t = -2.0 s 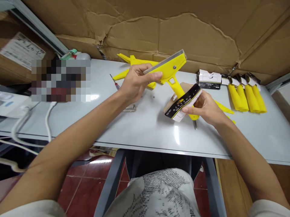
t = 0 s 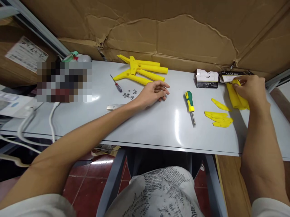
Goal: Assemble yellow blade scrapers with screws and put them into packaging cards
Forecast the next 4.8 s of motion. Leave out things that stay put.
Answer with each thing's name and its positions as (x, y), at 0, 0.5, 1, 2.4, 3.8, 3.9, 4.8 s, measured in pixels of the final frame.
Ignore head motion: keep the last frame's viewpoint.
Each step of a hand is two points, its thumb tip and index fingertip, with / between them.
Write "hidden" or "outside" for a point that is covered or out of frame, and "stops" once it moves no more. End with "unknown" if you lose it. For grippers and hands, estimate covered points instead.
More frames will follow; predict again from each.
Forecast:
assembled yellow scraper: (237, 88) (235, 91) hidden (231, 91) stops
black and white packaging card: (236, 76) (232, 75) hidden (229, 74) stops
yellow T-shaped scraper handle: (148, 68) (148, 68) (148, 68) (147, 69) (169, 83) (170, 79) (184, 98)
left hand: (166, 93)/(168, 88) (167, 95)/(169, 91) (155, 77)/(154, 75) (139, 68)/(132, 62) (152, 78)/(156, 76) (150, 77)/(153, 72) (133, 107)/(134, 103)

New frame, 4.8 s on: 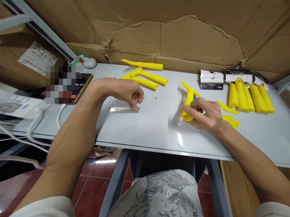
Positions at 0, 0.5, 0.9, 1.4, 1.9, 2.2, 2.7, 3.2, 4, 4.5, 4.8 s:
yellow T-shaped scraper handle: (188, 101) (172, 108) (170, 108) (172, 111) stops
steel scraper blade: (125, 109) (125, 109) (128, 110) (133, 115) (167, 103) (174, 92) (178, 97) (180, 99) stops
left hand: (137, 109)/(137, 105) (139, 109)/(139, 107) (141, 109)/(142, 107) (144, 108)/(144, 111) (161, 98)/(162, 92) (165, 92)/(167, 85) (172, 99)/(172, 97) (171, 101)/(179, 102) (170, 106)/(175, 106) (178, 109)/(173, 104) (179, 113)/(172, 106)
right hand: (184, 109)/(181, 108) (173, 125)/(169, 127) (167, 135)/(167, 124) (176, 116)/(183, 115) (193, 102)/(188, 94) (194, 94)/(193, 89) (183, 100)/(184, 100) (187, 100)/(187, 101) (186, 102)/(186, 104) (185, 101)/(183, 100) (184, 102)/(183, 100)

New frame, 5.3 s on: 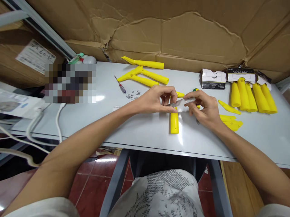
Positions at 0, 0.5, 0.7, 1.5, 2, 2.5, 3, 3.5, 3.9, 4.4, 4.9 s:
yellow T-shaped scraper handle: (174, 114) (174, 114) (174, 114) (174, 114) (184, 119) (182, 114) (169, 112) (166, 110) (158, 113) (156, 116) (162, 112)
steel scraper blade: (183, 102) (153, 96) (166, 89) (180, 88) (185, 86) (182, 92) (183, 90) (181, 91) (179, 97) (181, 103) (186, 103)
left hand: (180, 114)/(173, 104) (154, 101)/(152, 94) (166, 94)/(163, 89) (175, 93)/(175, 84) (174, 104)/(172, 98) (178, 106)/(175, 87) (179, 99)/(173, 84) (183, 92)/(175, 89) (189, 97)/(178, 103) (185, 102)/(176, 108) (157, 92)/(153, 92)
right hand: (187, 103)/(183, 100) (191, 95)/(189, 92) (191, 92)/(189, 89) (184, 97)/(190, 98) (189, 94)/(194, 95) (188, 97)/(194, 99) (186, 100)/(196, 100) (182, 104)/(185, 98) (178, 111)/(183, 104) (175, 113)/(183, 113) (179, 110)/(187, 110)

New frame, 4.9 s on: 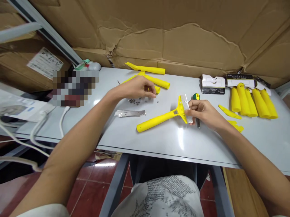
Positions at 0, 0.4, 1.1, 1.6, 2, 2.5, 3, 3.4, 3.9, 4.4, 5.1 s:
yellow T-shaped scraper handle: (164, 118) (160, 119) (157, 118) (155, 117) (154, 116) (154, 117) (155, 118) (155, 118) (156, 117) stops
steel scraper blade: (187, 108) (182, 110) (179, 108) (179, 105) (179, 104) (179, 102) (177, 97) (176, 98) (176, 99) (183, 106) (184, 107)
flat yellow clamp plate: (229, 113) (229, 113) (230, 113) (220, 104) (211, 84) (191, 94) (181, 104) (178, 105) (178, 105) (179, 108) (179, 107)
left hand: (158, 97)/(155, 97) (188, 116)/(178, 114) (185, 112)/(175, 112) (183, 109)/(175, 109) (182, 106)/(175, 107) (179, 103)/(178, 104) (178, 106)/(178, 106) (183, 109)/(178, 108) (185, 112)/(178, 110) (182, 113)/(183, 111) (182, 114)/(184, 111)
right hand: (180, 115)/(187, 114) (175, 118)/(184, 118) (225, 109)/(221, 105) (219, 106)/(217, 105) (211, 95)/(213, 90) (189, 104)/(195, 86) (180, 116)/(183, 98) (178, 113)/(179, 99) (177, 114)/(179, 99) (180, 110)/(183, 109) (181, 109)/(182, 111)

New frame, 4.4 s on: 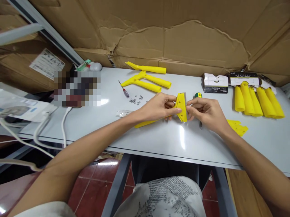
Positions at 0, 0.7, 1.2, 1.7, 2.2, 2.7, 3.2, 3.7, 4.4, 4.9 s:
yellow T-shaped scraper handle: (159, 118) (159, 118) (159, 119) (159, 118) (159, 118) (159, 116) (166, 111) (140, 78) (136, 79) (137, 79)
steel scraper blade: (185, 105) (186, 106) (187, 104) (186, 104) (187, 102) (188, 101) (189, 105) (151, 56) (148, 56) (148, 58)
flat yellow clamp plate: (181, 107) (181, 106) (182, 108) (182, 107) (182, 106) (183, 105) (185, 105) (151, 62) (142, 61) (142, 63)
left hand: (184, 112)/(185, 110) (184, 113)/(186, 110) (189, 116)/(180, 114) (186, 114)/(178, 103) (185, 113)/(178, 104) (189, 113)/(178, 108) (184, 111)/(178, 111) (157, 59)/(149, 65) (151, 56)/(143, 63) (153, 58)/(143, 67)
right hand: (182, 109)/(185, 109) (183, 108)/(184, 110) (180, 110)/(186, 111) (178, 113)/(183, 110) (179, 113)/(184, 111) (181, 111)/(186, 109) (189, 108)/(194, 112) (189, 104)/(189, 107) (143, 98)/(142, 100) (136, 102)/(136, 105)

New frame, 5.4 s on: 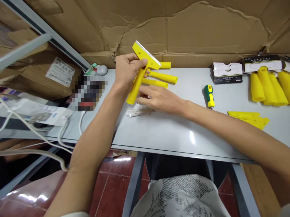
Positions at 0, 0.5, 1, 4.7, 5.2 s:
yellow T-shaped scraper handle: (140, 77) (166, 95) (173, 105) (200, 81) (189, 93)
steel scraper blade: (149, 52) (191, 90) (199, 102) (231, 70) (215, 80)
flat yellow clamp plate: (145, 57) (185, 90) (194, 102) (219, 79) (206, 87)
small metal screw: hidden (200, 84) hidden hidden (206, 82)
left hand: (155, 55)/(145, 63) (193, 98)/(184, 97) (193, 106)/(188, 97) (210, 86)/(218, 59) (206, 93)/(204, 86)
right hand: (144, 96)/(140, 103) (199, 85)/(201, 83) (189, 99)/(192, 97) (221, 69)/(221, 81) (209, 82)/(205, 86)

